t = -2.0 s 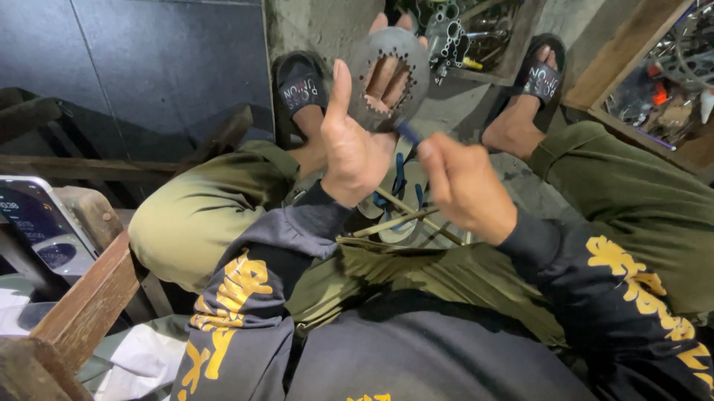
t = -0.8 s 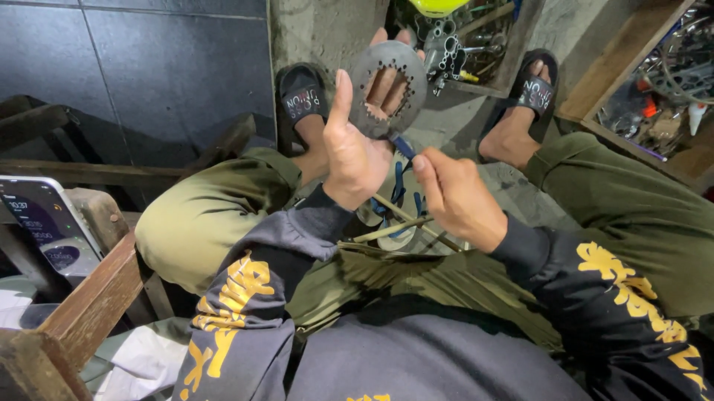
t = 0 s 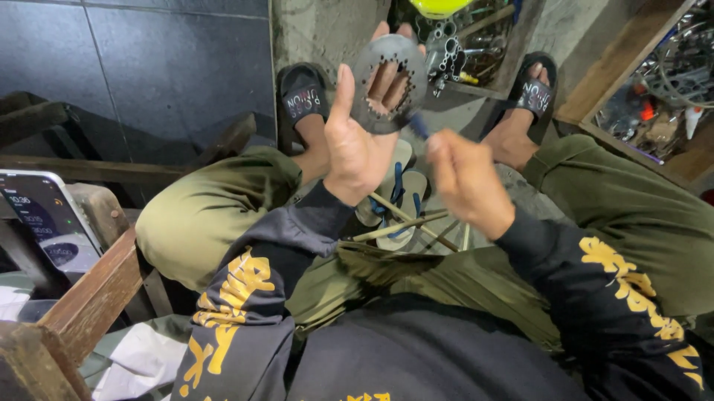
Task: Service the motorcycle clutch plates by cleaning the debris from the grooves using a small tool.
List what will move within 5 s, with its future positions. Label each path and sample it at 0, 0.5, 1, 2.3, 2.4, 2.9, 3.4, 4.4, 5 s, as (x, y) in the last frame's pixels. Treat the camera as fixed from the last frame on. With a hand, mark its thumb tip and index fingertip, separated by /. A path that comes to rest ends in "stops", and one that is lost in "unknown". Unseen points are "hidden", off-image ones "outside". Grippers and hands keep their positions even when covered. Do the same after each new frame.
small blue-handled brush: (421, 128) (424, 124) (419, 132) (408, 141) (416, 129) (406, 144) (409, 142) (417, 132) (423, 128)
right hand: (435, 141)/(439, 166) (437, 138)/(440, 165) (431, 145)/(433, 172) (419, 155)/(437, 180) (430, 144)/(430, 171) (417, 157)/(436, 180) (421, 154)/(429, 182) (432, 147)/(431, 173) (437, 141)/(437, 166)

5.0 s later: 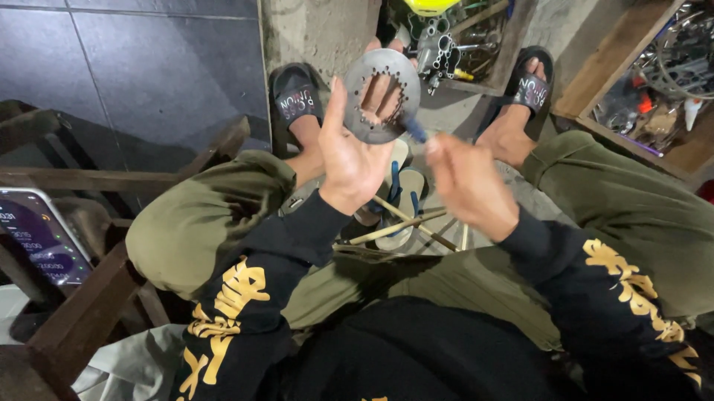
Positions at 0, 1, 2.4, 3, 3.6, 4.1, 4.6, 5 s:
round metal clutch plate: (380, 97) (378, 97) (383, 103) (383, 99) (378, 116) (368, 157) (393, 146) (379, 131)
small blue-handled brush: (417, 131) (406, 146) (405, 144) (405, 146) (414, 142) (431, 152) (449, 128) (429, 114)
left hand: (337, 80)/(377, 45) (334, 81)/(375, 47) (343, 85)/(384, 53) (339, 83)/(382, 48) (331, 101)/(380, 57) (308, 139)/(386, 93) (336, 124)/(400, 81) (323, 92)/(378, 102)
right hand: (431, 145)/(432, 170) (418, 161)/(425, 186) (419, 158)/(429, 185) (418, 160)/(422, 186) (427, 157)/(440, 179) (446, 168)/(466, 197) (475, 139)/(499, 183) (450, 126)/(473, 155)

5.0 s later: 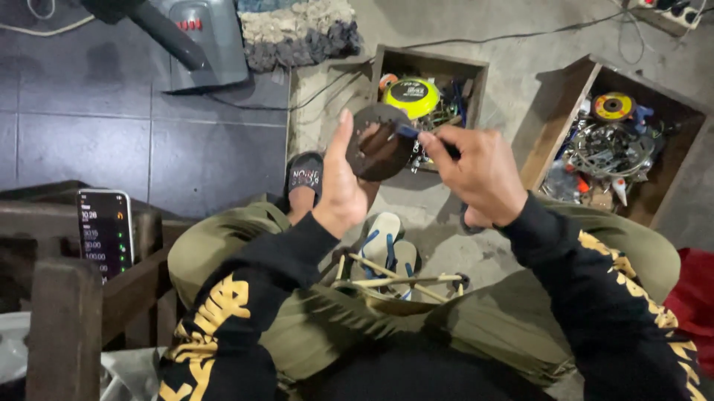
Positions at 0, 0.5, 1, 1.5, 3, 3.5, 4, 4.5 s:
round metal clutch plate: (379, 141) (391, 154) (394, 159) (387, 154) (381, 143) (378, 146) (382, 148) (388, 152)
small blue-handled brush: (412, 134) (411, 169) (404, 182) (407, 173) (407, 177) (405, 182) (417, 157) (406, 175)
left hand: (345, 111)/(378, 126) (362, 121)/(389, 136) (371, 120)/(399, 134) (359, 124)/(386, 138) (354, 125)/(371, 124) (351, 126)/(368, 127) (358, 126)/(379, 125) (365, 130)/(385, 133)
right hand: (426, 138)/(445, 162) (421, 177)/(445, 190) (418, 191)/(438, 201) (422, 183)/(442, 200) (419, 179)/(434, 202) (418, 183)/(425, 204) (429, 162)/(453, 189) (417, 176)/(448, 201)

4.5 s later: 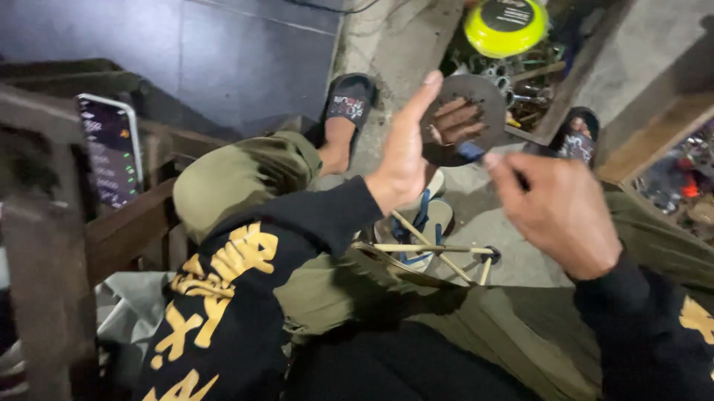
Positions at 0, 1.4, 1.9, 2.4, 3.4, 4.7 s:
round metal clutch plate: (460, 118) (473, 109) (465, 107) (473, 106) (467, 100) (469, 132)
small blue-handled brush: (475, 153) (484, 154) (486, 151) (493, 144) (514, 124) (506, 104)
left hand: (437, 82)/(463, 88) (452, 77)/(476, 65) (446, 70)/(471, 65) (451, 60)/(479, 74) (443, 64)/(473, 62) (444, 72)/(495, 106)
right hand: (490, 159)/(521, 201) (496, 165)/(504, 196) (493, 168)/(489, 170) (500, 156)/(506, 189) (528, 140)/(558, 181) (521, 120)/(523, 158)

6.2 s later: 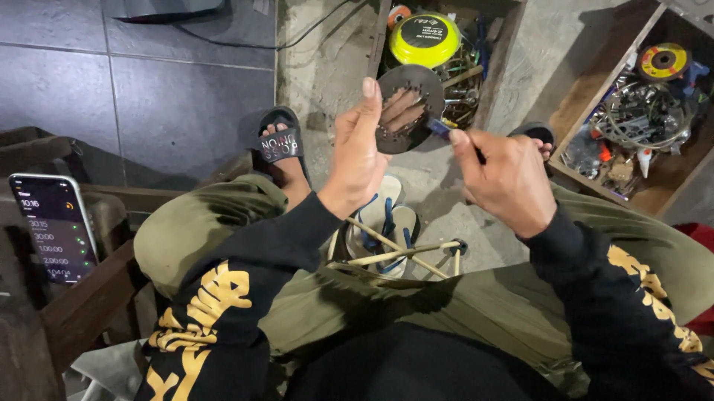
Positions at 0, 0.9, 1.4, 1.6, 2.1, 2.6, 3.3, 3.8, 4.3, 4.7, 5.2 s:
round metal clutch plate: (404, 109) (407, 121) (417, 139) (393, 120) (391, 114) (398, 107) (399, 114) (423, 136) (432, 130) stops
small blue-handled brush: (443, 129) (438, 135) (450, 119) (415, 152) (408, 151) (425, 138) (411, 153) (425, 128) (417, 140) (445, 117) (419, 146)
left hand: (371, 81)/(409, 87) (372, 90)/(411, 106) (394, 105)/(402, 165) (351, 100)/(365, 147) (348, 101)/(372, 132) (353, 88)/(395, 84) (359, 94)/(398, 92) (398, 126)/(429, 139) (427, 152)/(439, 122) (419, 145)/(434, 103) (423, 148)/(438, 100)
right hand: (458, 139)/(473, 168) (447, 149)/(463, 170) (462, 131)/(476, 166) (427, 156)/(450, 189) (426, 167)/(440, 192) (436, 153)/(445, 174) (426, 160)/(444, 186) (437, 144)/(448, 179) (428, 146)/(445, 180) (456, 128)/(463, 167) (433, 151)/(444, 184)

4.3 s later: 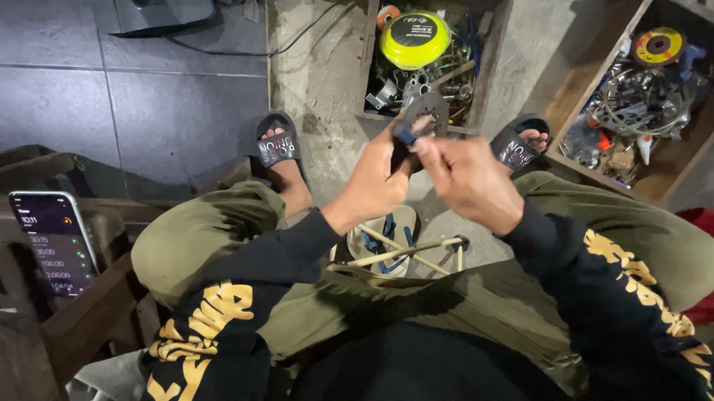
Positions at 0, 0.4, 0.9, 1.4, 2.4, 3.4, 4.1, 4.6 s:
round metal clutch plate: (422, 127) (420, 124) (423, 124) (423, 127) (420, 118) (366, 112) (346, 117) (352, 117)
small blue-handled brush: (407, 137) (434, 113) (410, 143) (445, 106) (488, 109) (388, 158) (370, 151) (368, 154)
left hand: (417, 149)/(428, 118) (409, 142)/(421, 100) (413, 145)/(425, 96) (412, 144)/(425, 99) (396, 113)/(429, 101) (333, 89)/(382, 59) (317, 92)/(355, 66) (321, 95)/(365, 71)
right hand: (418, 143)/(438, 176) (445, 123)/(455, 162) (424, 148)/(438, 180) (452, 123)/(469, 159) (456, 107)/(466, 128) (396, 173)/(386, 146) (388, 165)/(375, 139) (387, 166)/(377, 144)

